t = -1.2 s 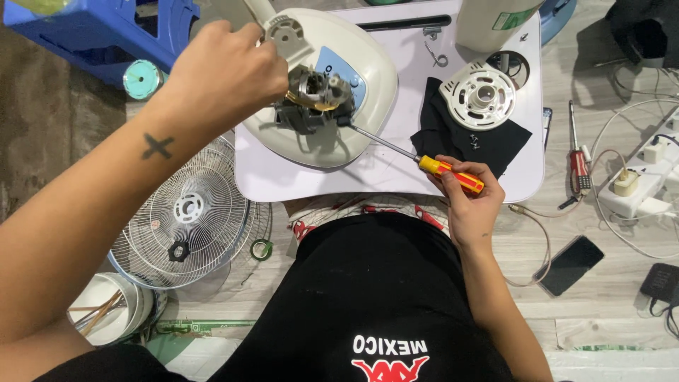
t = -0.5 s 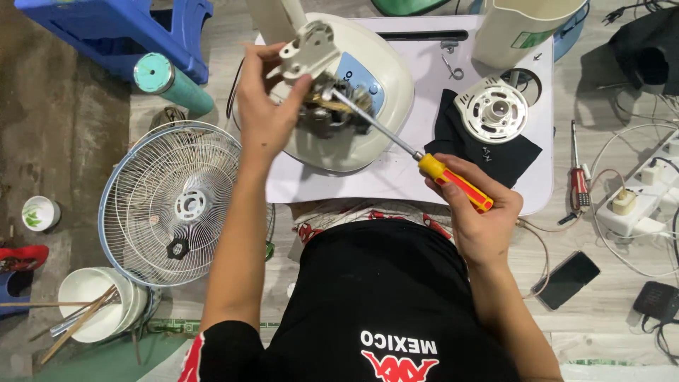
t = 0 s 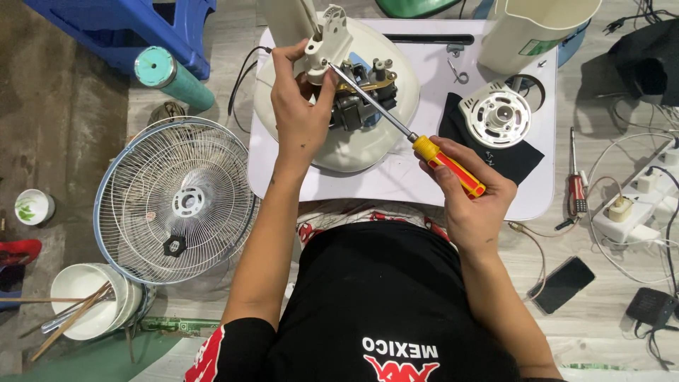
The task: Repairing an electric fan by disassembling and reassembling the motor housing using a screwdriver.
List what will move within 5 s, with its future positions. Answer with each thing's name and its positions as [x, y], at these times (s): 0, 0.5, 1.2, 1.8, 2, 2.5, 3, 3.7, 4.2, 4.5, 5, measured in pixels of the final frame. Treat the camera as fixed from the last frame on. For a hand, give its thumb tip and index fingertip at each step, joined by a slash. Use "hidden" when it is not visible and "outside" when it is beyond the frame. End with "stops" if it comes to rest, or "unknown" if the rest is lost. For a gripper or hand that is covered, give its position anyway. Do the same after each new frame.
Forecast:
yellow and red screwdriver: [423, 146] [439, 119] [443, 102] [442, 95] [470, 91] [444, 192] [438, 200] [438, 195] stops
white plastic fan neck bracket: [329, 48] [331, 46] [332, 41] [332, 40] [332, 40] [317, 39] [313, 40] [320, 40] stops
left hand: [329, 72]/[309, 48] [330, 72]/[311, 48] [323, 69]/[306, 37] [324, 68]/[325, 58] [323, 66]/[318, 61] [320, 65]/[322, 57] [308, 68]/[322, 54] [324, 61]/[331, 59] [323, 60]/[322, 58] [325, 56]/[332, 56] [327, 55]/[324, 58]
right hand: [437, 163]/[436, 148] [476, 126]/[450, 110] [460, 111]/[467, 98] [469, 87]/[457, 71] [477, 95]/[485, 75] [441, 201]/[443, 187] [434, 206]/[438, 195] stops

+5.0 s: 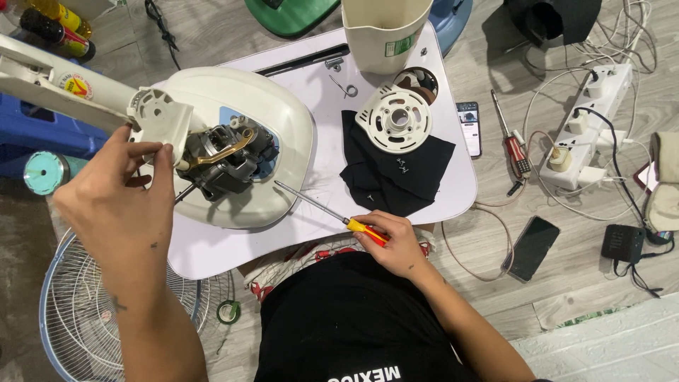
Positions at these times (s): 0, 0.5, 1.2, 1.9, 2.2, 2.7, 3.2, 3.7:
yellow and red screwdriver: [353, 225] [353, 226] [408, 219] [442, 202] [426, 206] [386, 212] [354, 222] [345, 221]
white plastic fan neck bracket: [161, 123] [163, 122] [160, 128] [160, 128] [160, 128] [165, 130] [119, 101] [106, 101]
metal fan motor: [226, 158] [226, 158] [226, 158] [226, 158] [226, 158] [226, 158] [213, 169] [204, 180]
left hand: [158, 146]/[153, 152] [160, 145]/[160, 154] [315, 215]/[319, 214] [377, 193]/[381, 184] [289, 205]/[295, 198] [163, 163]/[131, 138] [105, 136]/[116, 129] [68, 119]/[92, 170]
right hand: [354, 233]/[353, 222] [353, 233]/[352, 221] [415, 226]/[409, 211] [447, 210]/[442, 197] [431, 214]/[428, 200] [389, 220]/[387, 204] [357, 229]/[351, 215] [352, 228]/[342, 215]

